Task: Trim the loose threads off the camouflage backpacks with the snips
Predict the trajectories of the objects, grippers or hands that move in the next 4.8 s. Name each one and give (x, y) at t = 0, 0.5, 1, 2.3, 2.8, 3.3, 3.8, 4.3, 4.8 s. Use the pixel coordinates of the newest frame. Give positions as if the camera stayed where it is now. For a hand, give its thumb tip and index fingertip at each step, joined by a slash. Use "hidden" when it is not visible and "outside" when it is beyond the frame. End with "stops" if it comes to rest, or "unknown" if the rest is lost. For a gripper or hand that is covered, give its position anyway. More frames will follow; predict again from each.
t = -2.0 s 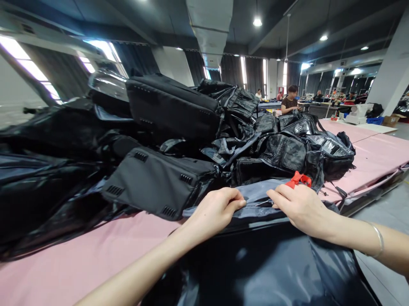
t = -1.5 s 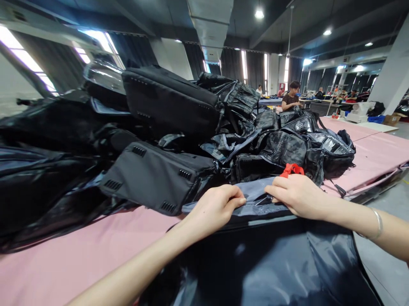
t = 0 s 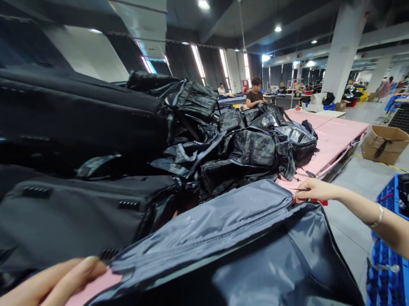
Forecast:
camouflage backpack with grey lining: (236, 259) (224, 235) (218, 236) (201, 304) (224, 286) (249, 259) (233, 253) (234, 268) (195, 273)
thread snips with red ribbon: (303, 194) (297, 173) (294, 168) (218, 215) (228, 207) (290, 179) (315, 196) (333, 232) (320, 236)
right hand: (293, 194)/(300, 202) (288, 186)/(286, 173) (281, 177)/(284, 166) (211, 239)/(213, 225) (223, 216)/(222, 219) (283, 187)/(278, 189) (310, 207)/(304, 207) (318, 235)/(306, 208) (296, 238)/(283, 212)

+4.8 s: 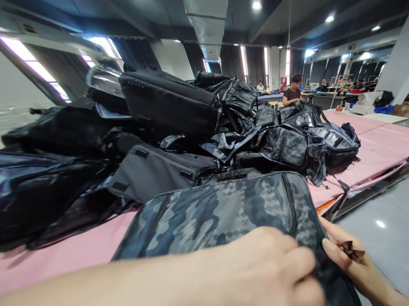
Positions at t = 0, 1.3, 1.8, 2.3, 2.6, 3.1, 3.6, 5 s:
camouflage backpack with grey lining: (230, 238) (242, 289) outside (173, 277) (198, 269) (195, 272) stops
thread snips with red ribbon: (350, 251) hidden (375, 282) (285, 254) (287, 275) (280, 300) outside outside
left hand: (307, 305)/(294, 304) (188, 130)/(199, 163) (182, 240)/(174, 233) unknown

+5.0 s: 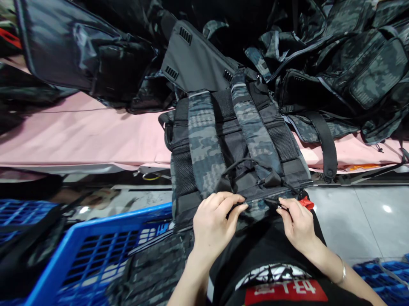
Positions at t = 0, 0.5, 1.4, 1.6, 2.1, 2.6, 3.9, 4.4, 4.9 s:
camouflage backpack with grey lining: (234, 153) (235, 155) (233, 153) (233, 153) (233, 154) (233, 155) (233, 158) (229, 159) (227, 158)
thread snips with red ribbon: (281, 205) (272, 204) (273, 204) (271, 204) (266, 206) (274, 210) (287, 197) (260, 209) (237, 212)
left hand: (244, 204)/(242, 202) (243, 200)/(243, 204) (245, 204)/(243, 205) (246, 204)/(243, 205) (247, 206)/(245, 203) (247, 200)/(247, 206) (246, 234)/(251, 208) (237, 225)/(248, 218) (238, 226)/(248, 224)
right hand: (281, 209)/(276, 203) (272, 210)/(269, 202) (274, 209)/(269, 203) (272, 209)/(268, 204) (267, 210)/(266, 207) (272, 216)/(270, 209) (284, 206)/(280, 192) (266, 216)/(255, 205) (245, 208)/(242, 212)

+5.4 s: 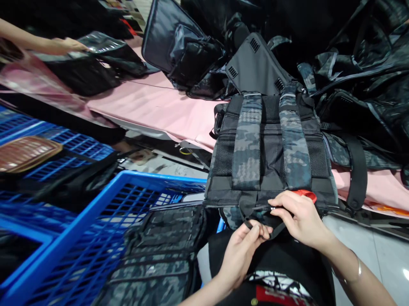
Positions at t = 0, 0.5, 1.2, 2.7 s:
thread snips with red ribbon: (268, 207) (274, 211) (272, 215) (311, 229)
left hand: (259, 227)/(261, 235) (256, 230)/(259, 222) (258, 228)/(263, 221) (293, 228)/(293, 227)
right hand: (275, 210)/(269, 208) (280, 214)/(274, 207) (278, 218)/(272, 215) (310, 237)/(310, 228)

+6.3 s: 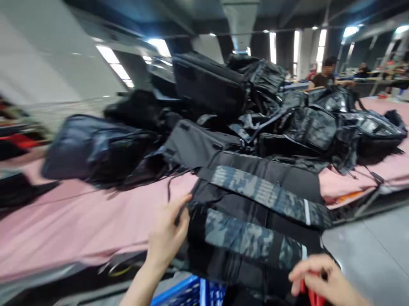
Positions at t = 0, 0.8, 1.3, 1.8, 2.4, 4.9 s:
camouflage backpack with grey lining: (256, 217) (244, 205) (250, 204) (248, 208) (247, 210) (248, 223)
left hand: (185, 212)/(189, 197) (319, 277)/(306, 278) outside (327, 291)/(329, 293) (322, 280)/(322, 274) (193, 204)/(197, 202)

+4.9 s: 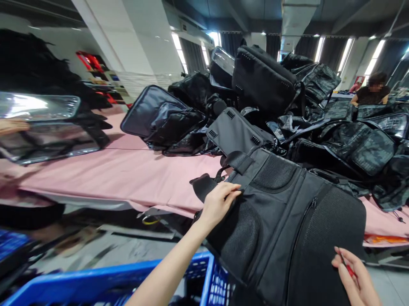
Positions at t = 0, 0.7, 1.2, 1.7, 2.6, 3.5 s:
camouflage backpack with grey lining: (284, 229) (276, 222) (274, 223) (274, 223) (274, 226) (274, 219)
thread snips with red ribbon: hidden (259, 191) (243, 196) (242, 197) (256, 205) (263, 156)
left hand: (236, 191)/(238, 189) (234, 181)/(234, 183) (217, 193)/(220, 188) (226, 193)/(227, 196) (190, 201)/(192, 207) (249, 152)/(249, 154)

